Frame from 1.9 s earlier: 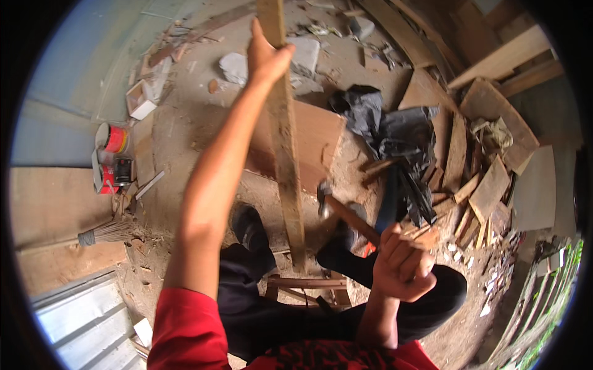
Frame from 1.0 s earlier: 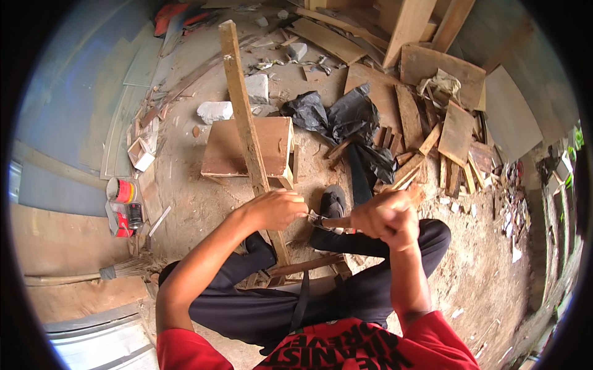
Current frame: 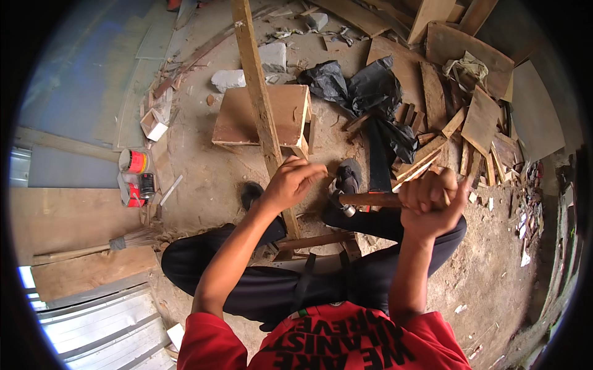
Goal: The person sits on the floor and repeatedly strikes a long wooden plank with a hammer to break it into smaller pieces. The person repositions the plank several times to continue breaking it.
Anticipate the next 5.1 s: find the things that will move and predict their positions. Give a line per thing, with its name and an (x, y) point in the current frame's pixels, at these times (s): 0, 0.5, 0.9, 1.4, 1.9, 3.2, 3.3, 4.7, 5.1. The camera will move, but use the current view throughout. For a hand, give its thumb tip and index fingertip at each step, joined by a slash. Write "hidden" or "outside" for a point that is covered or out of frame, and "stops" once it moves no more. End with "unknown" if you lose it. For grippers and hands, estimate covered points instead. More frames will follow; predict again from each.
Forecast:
long wooden plank: (261, 109) (261, 109) (264, 114) (258, 103) (222, 81) (187, 141) (189, 137) (226, 146) (244, 148)
claw hammer with wooden handle: (372, 199) (410, 187) (382, 205) (358, 223) (367, 212) (331, 193) (331, 193) (338, 197) (351, 151)
left hand: (319, 172)/(320, 167) (298, 124)/(278, 106) (274, 121)/(246, 116) (272, 123)/(265, 117) (224, 89)/(245, 77) (135, 128)/(162, 127) (130, 131)/(160, 122) (156, 190)/(171, 157) (172, 189)/(186, 162)
right hand: (468, 179)/(437, 198) (463, 178)/(441, 195) (433, 191)/(419, 210) (385, 198)/(378, 219) (400, 187)/(390, 208) (352, 177)/(350, 186) (340, 182)/(339, 190) (336, 215)/(337, 217) (337, 180)/(347, 169)

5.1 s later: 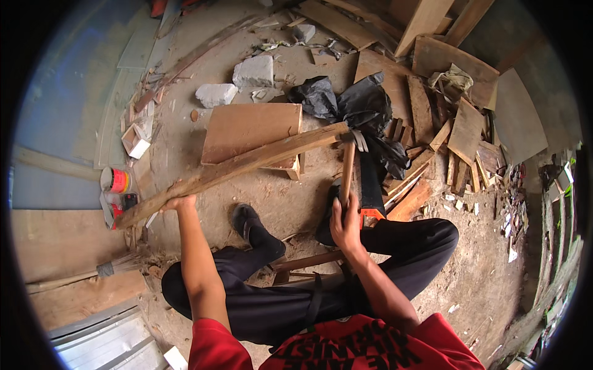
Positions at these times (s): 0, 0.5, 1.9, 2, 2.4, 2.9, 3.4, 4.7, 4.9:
long wooden plank: (232, 167) (230, 162) (253, 146) (253, 149) (256, 143) (258, 145) (268, 151) stops
claw hammer with wooden handle: (347, 174) (322, 176) (363, 207) (363, 199) (361, 194) (378, 197) (373, 205) (357, 182) (378, 190)
left hand: (158, 213)/(172, 184) (165, 152)/(169, 162) (328, 162)/(319, 139) (326, 164)/(318, 142) (325, 164)/(316, 144) (328, 168)/(320, 149) (336, 170)/(331, 147) (332, 166)/(328, 151) (333, 165)/(330, 152)
right hand: (335, 204)/(343, 191) (319, 201)/(324, 185) (356, 223)/(339, 232) (356, 221)/(339, 230) (358, 212)/(337, 221) (369, 214)/(350, 221) (361, 224)/(345, 221) (354, 202)/(345, 208) (363, 210)/(348, 212)

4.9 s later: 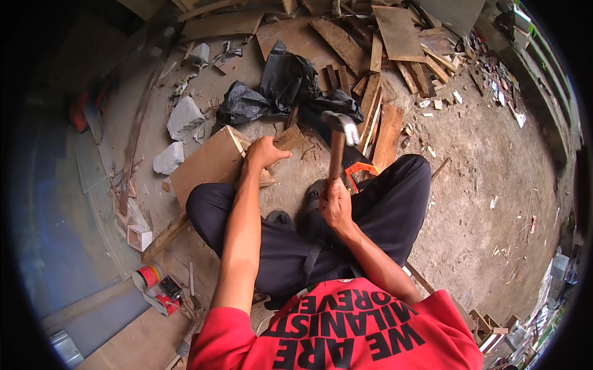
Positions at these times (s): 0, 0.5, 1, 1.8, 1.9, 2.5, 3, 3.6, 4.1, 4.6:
claw hammer with wooden handle: (336, 154) (339, 154) (341, 147) (355, 136) (343, 135) (341, 166) (356, 162) (328, 166) (370, 140) (361, 133)
right hand: (333, 183)/(323, 191) (335, 180)/(324, 191) (333, 176)/(323, 187) (355, 154)/(338, 171) (350, 154)/(338, 174) (335, 187)/(331, 205) (333, 179)/(326, 197) (322, 182)/(321, 200) (367, 157)/(358, 165) (358, 149)/(351, 159)

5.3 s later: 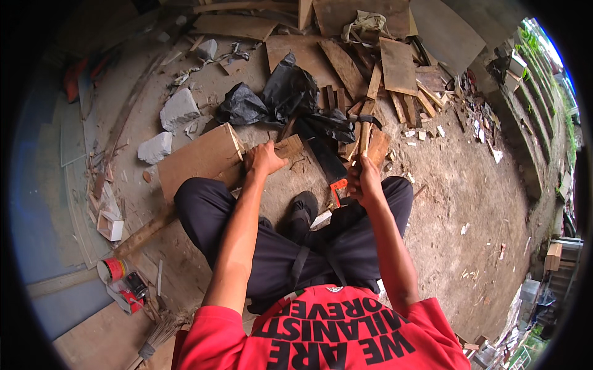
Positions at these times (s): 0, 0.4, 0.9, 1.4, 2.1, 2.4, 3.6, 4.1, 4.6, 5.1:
long wooden plank: (227, 177) (227, 176) (226, 177) (226, 177) (227, 176) (226, 178) (221, 178) (215, 177) stops
claw hammer with wooden handle: (364, 142) (362, 146) (324, 160) (343, 149) (331, 146) (353, 140) (338, 156) (312, 162) (322, 155) (327, 166)
left hand: (285, 161)/(271, 148) (285, 160)/(271, 147) (284, 159)/(271, 147) (283, 159)/(269, 146) (285, 159)/(271, 146) (282, 159)/(268, 146) (282, 160)/(269, 146) (279, 160)/(269, 147) (276, 160)/(264, 148) (272, 162)/(264, 156)
right hand: (361, 155)/(349, 163) (350, 162)/(341, 169) (328, 178)/(320, 185) (344, 162)/(335, 172) (334, 166)/(330, 173) (346, 159)/(338, 166) (324, 179)/(321, 182) (312, 182)/(313, 183) (316, 179)/(319, 179) (321, 183)/(322, 187)

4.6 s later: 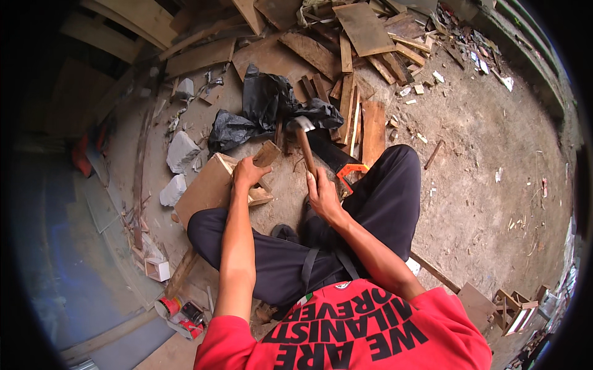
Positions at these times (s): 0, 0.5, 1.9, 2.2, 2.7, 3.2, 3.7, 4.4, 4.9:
long wooden plank: (221, 204) (218, 205) (212, 214) (212, 208) (211, 210) (211, 209) (207, 210) (213, 199) (218, 188)
claw hammer with wooden handle: (307, 152) (320, 159) (281, 197) (292, 183) (287, 179) (288, 184) (289, 195) (305, 177) (287, 164)
left hand: (270, 170)/(258, 162) (268, 173)/(261, 168) (265, 151)/(253, 160) (264, 150)/(251, 163) (265, 150)/(252, 163) (268, 151)/(256, 162) (268, 154)/(258, 157) (243, 183)/(230, 182) (246, 164)/(233, 167)
right hand: (308, 177)/(313, 176) (319, 178)/(324, 181) (302, 203)/(297, 208) (313, 187)/(311, 191) (307, 184)/(306, 189) (307, 192)/(314, 200) (306, 205)/(304, 208) (326, 182)/(332, 191) (295, 185)/(291, 185)

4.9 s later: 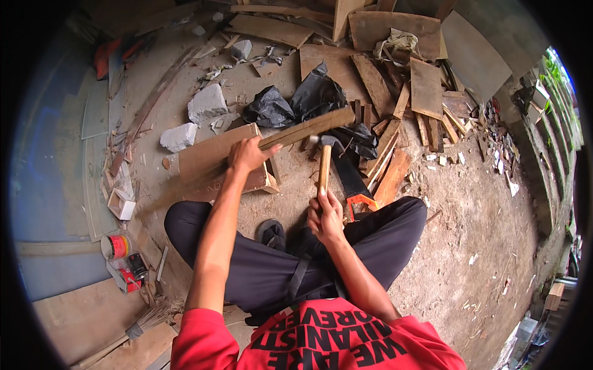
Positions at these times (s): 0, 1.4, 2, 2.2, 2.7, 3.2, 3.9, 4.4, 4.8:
long wooden plank: (239, 157) (252, 153) (252, 153) (252, 153) (251, 164) (222, 184) (225, 179) stops
claw hammer with wooden handle: (324, 168) (320, 188) (334, 194) (350, 186) (345, 185) (340, 186) (371, 160) (329, 154) (336, 169)
left hand: (280, 149)/(261, 145) (311, 163)/(311, 159) (329, 181)/(323, 186) (304, 153)/(280, 137) (271, 148)/(249, 138) (267, 161)/(258, 137) (279, 147)/(275, 156) (283, 152)/(279, 158) (282, 152)/(278, 158)
right hand: (324, 190)/(318, 189) (329, 214)/(333, 200) (334, 202)/(331, 215) (350, 194)/(344, 207) (346, 196)/(343, 210) (342, 194)/(337, 207) (366, 187)/(371, 181) (358, 178)/(354, 159) (362, 192)/(355, 175)

